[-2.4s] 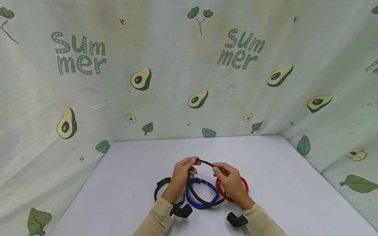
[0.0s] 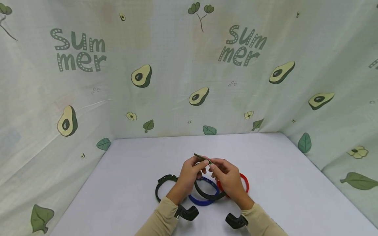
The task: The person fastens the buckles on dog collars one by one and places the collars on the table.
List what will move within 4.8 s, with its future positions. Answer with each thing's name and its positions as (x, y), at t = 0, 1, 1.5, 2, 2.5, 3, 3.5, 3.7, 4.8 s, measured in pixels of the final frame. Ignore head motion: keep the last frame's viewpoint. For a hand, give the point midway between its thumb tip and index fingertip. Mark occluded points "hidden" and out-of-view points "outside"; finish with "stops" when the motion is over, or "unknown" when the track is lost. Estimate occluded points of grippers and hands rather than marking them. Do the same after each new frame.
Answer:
left hand: (210, 163) (211, 160) (218, 166) (218, 166) (219, 167) (217, 166) stops
right hand: (212, 166) (216, 170) (221, 164) (223, 161) (227, 157) (227, 158) (226, 163) (225, 164) (217, 166)

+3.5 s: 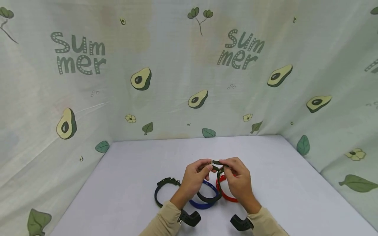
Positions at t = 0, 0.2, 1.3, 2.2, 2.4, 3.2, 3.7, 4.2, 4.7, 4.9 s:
left hand: (214, 166) (215, 166) (216, 167) (211, 162) (209, 161) (209, 161) (208, 161) (218, 170) stops
right hand: (225, 166) (225, 166) (217, 169) (221, 171) (221, 171) (219, 171) (220, 171) (221, 169) stops

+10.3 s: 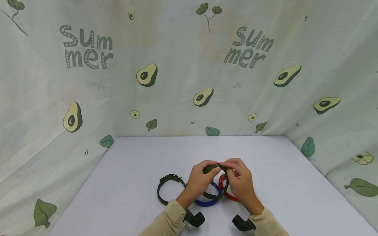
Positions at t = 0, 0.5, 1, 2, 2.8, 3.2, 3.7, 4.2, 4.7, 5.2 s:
dark green dog collar: (214, 182) (214, 182) (216, 182) (215, 180) (210, 174) (216, 174) (224, 174) (232, 175) (242, 175) (249, 177)
left hand: (222, 168) (223, 168) (222, 167) (217, 165) (210, 160) (212, 162) (216, 165) (223, 170) (233, 176) (240, 178)
right hand: (227, 168) (227, 168) (228, 167) (223, 170) (220, 179) (228, 176) (236, 171) (244, 170) (253, 169) (261, 171)

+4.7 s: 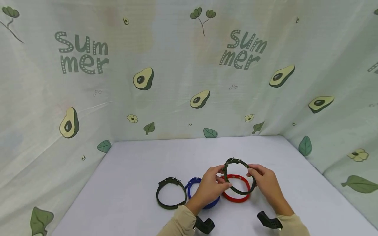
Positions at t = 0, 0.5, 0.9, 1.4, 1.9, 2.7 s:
dark green dog collar: (240, 176) (247, 177) (252, 178) (262, 181) (265, 185) (266, 186)
left hand: (231, 177) (238, 179) (243, 179) (255, 184) (261, 191) (263, 192)
right hand: (251, 169) (258, 171) (265, 172) (274, 174) (277, 179) (279, 179)

